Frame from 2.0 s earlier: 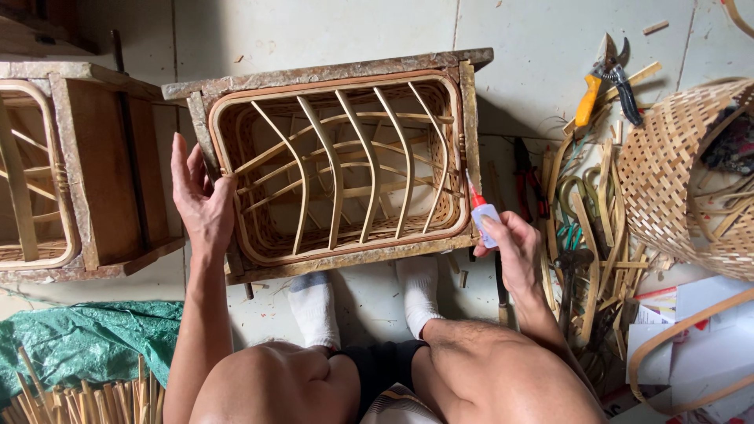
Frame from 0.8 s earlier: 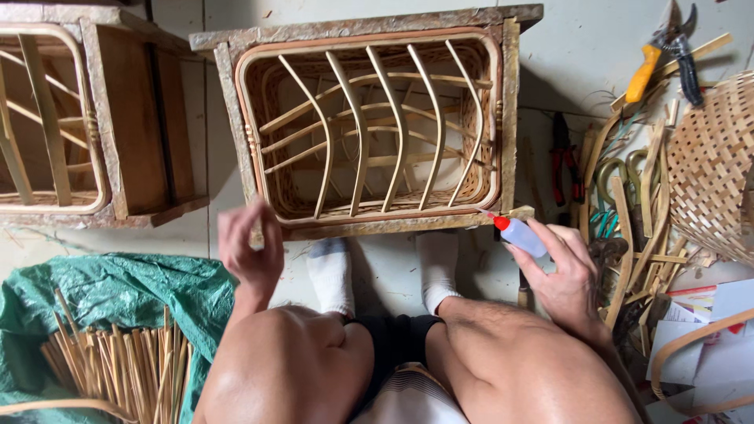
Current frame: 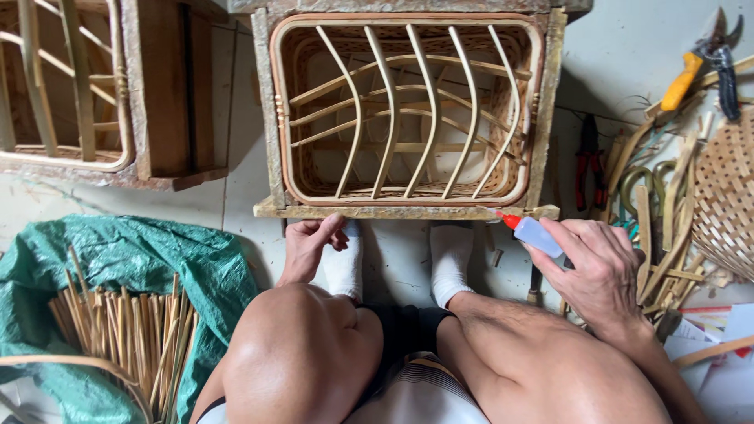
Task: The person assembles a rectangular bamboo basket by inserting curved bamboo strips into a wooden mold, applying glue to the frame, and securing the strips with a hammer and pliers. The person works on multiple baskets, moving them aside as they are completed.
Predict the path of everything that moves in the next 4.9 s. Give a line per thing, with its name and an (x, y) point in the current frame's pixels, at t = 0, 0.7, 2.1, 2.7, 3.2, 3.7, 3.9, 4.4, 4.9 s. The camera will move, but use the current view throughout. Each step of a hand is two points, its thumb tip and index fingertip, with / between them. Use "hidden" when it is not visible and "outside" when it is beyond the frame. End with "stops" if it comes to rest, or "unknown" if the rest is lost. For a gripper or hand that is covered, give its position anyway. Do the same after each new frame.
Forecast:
small glue bottle with red cap: (534, 233) (481, 214) (413, 212) (382, 215) (358, 217) (344, 216) (354, 182) (269, 132) (262, 133)
left hand: (335, 217)/(343, 225) (329, 212)/(335, 222) (324, 214)/(331, 224) (323, 216)/(332, 227) (316, 217)/(329, 223) (311, 216)/(325, 223) (303, 214)/(321, 224) stops
right hand: (533, 248)/(546, 222) (488, 230)/(489, 199) (416, 227)/(416, 201) (384, 230)/(386, 205) (362, 232)/(363, 208) (348, 229)/(352, 207) (365, 204)/(359, 169) (277, 119)/(253, 115) (270, 122)/(250, 117)

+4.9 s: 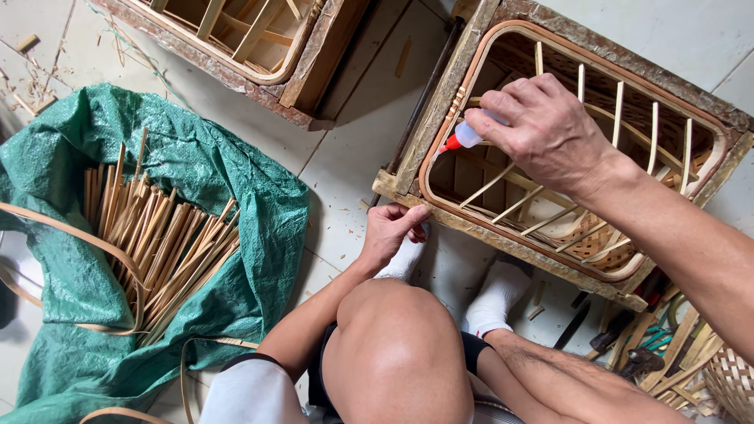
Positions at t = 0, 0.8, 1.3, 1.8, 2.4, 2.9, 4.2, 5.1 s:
small glue bottle with red cap: (474, 131) (502, 90) (523, 54) (528, 27) (551, 10) (602, 45) (618, 89) (659, 110)
right hand: (488, 126)/(473, 112) (516, 78)/(510, 71) (540, 37)/(527, 34) (557, 17)/(546, 9) outside (615, 52)/(627, 35) (611, 104)/(631, 83) (658, 123)/(679, 107)

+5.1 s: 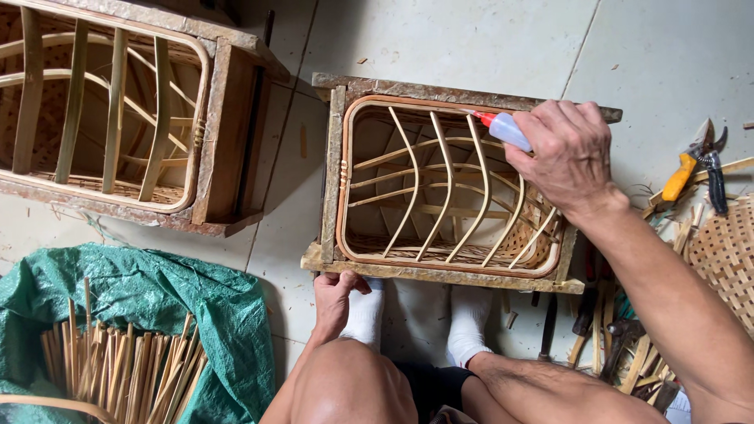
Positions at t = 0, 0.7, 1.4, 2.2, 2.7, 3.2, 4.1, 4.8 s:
small glue bottle with red cap: (507, 128) (574, 136) (626, 138) (577, 216) (576, 218) (629, 161) (566, 250) (560, 267)
left hand: (350, 270)/(360, 277) (398, 312)/(380, 309) (392, 306)/(374, 309) (388, 299)/(369, 307) (384, 294)/(366, 302) (381, 297)/(364, 305) (383, 301)/(365, 305) (383, 304)/(367, 306)
right hand: (511, 139)/(519, 122) (571, 147)/(587, 126) (621, 152)/(641, 136) (588, 218)/(570, 229) (585, 215)/(571, 222) (621, 173)/(645, 156) (577, 253)/(562, 257) (567, 271)/(558, 276)

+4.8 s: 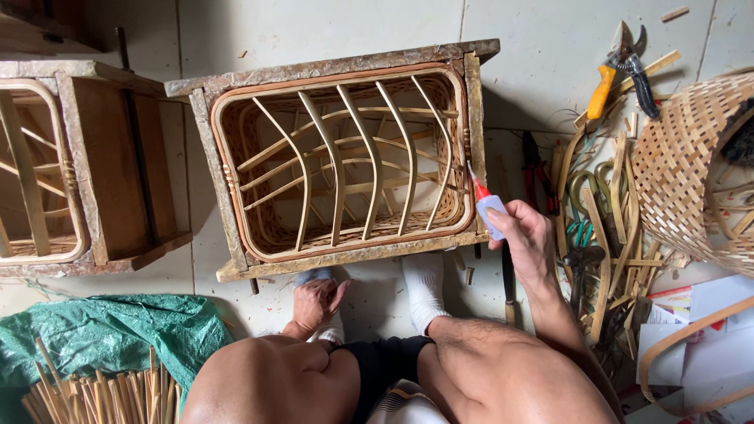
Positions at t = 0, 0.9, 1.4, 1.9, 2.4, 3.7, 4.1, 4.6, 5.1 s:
small glue bottle with red cap: (490, 212) (498, 245) (521, 236) (509, 229) (492, 229) (415, 217) (395, 220) (362, 226) (336, 233)
left hand: (345, 296)/(331, 302) (343, 299)/(330, 303) (344, 300)/(331, 302) (340, 304)/(327, 304) (341, 303)/(330, 302) (275, 237)/(287, 246) (274, 236)/(286, 248) stops
right hand: (496, 215)/(494, 221) (500, 243)/(504, 256) (519, 250)/(531, 219) (515, 242)/(518, 216) (499, 240)/(499, 218) (422, 231)/(419, 206) (400, 230)/(399, 211) (367, 237)/(365, 216) (342, 246)/(343, 224)

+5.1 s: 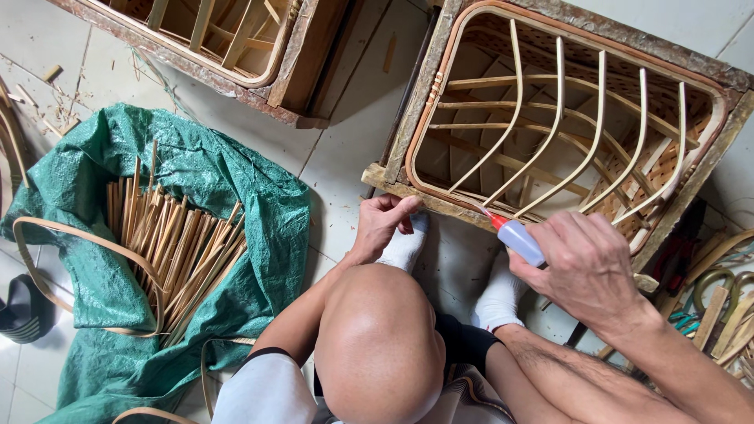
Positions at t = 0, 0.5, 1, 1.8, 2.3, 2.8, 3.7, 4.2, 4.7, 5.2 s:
small glue bottle with red cap: (518, 239) (498, 234) (489, 196) (439, 117) (470, 65) (487, 33) outside (584, 32) (583, 44) (626, 64)
left hand: (414, 198)/(412, 213) (414, 199)/(412, 211) (410, 197)/(412, 211) (406, 185)/(412, 207) (405, 182)/(411, 201) (406, 185)/(411, 205) (411, 187)/(414, 205) (413, 192)/(414, 211) stops
right hand: (515, 254)/(534, 236) (495, 245)/(514, 230) (494, 216)/(501, 188) (456, 114)/(437, 100) (482, 52)/(470, 47) (510, 17)/(495, 15) outside (577, 51)/(598, 21) (576, 58)/(598, 26) (619, 77)/(643, 52)

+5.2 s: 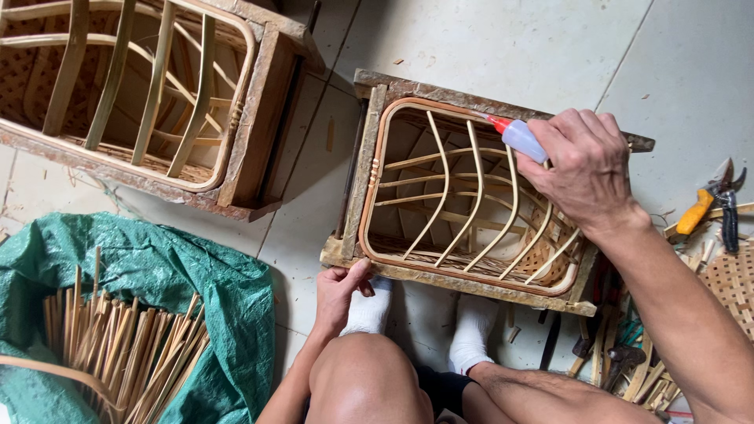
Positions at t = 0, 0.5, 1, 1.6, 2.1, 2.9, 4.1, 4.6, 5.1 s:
small glue bottle with red cap: (521, 138) (539, 144) (576, 159) (637, 174) (656, 182) (602, 251) (570, 299) (671, 247) (661, 210)
left hand: (363, 263)/(370, 275) (358, 266)/(366, 278) (396, 301)/(384, 310) (396, 297)/(385, 309) (389, 290)/(378, 305) (379, 282)/(375, 299) (374, 284)/(370, 300) (313, 297)/(318, 310) (249, 295)/(245, 286)
right hand: (518, 148)/(531, 129) (542, 152)/(552, 136) (576, 165)/(588, 150) (632, 186)/(652, 168) (655, 188)/(669, 179) (616, 254)/(594, 259) (578, 301)/(565, 308) (655, 250)/(658, 243) (624, 208)/(650, 197)

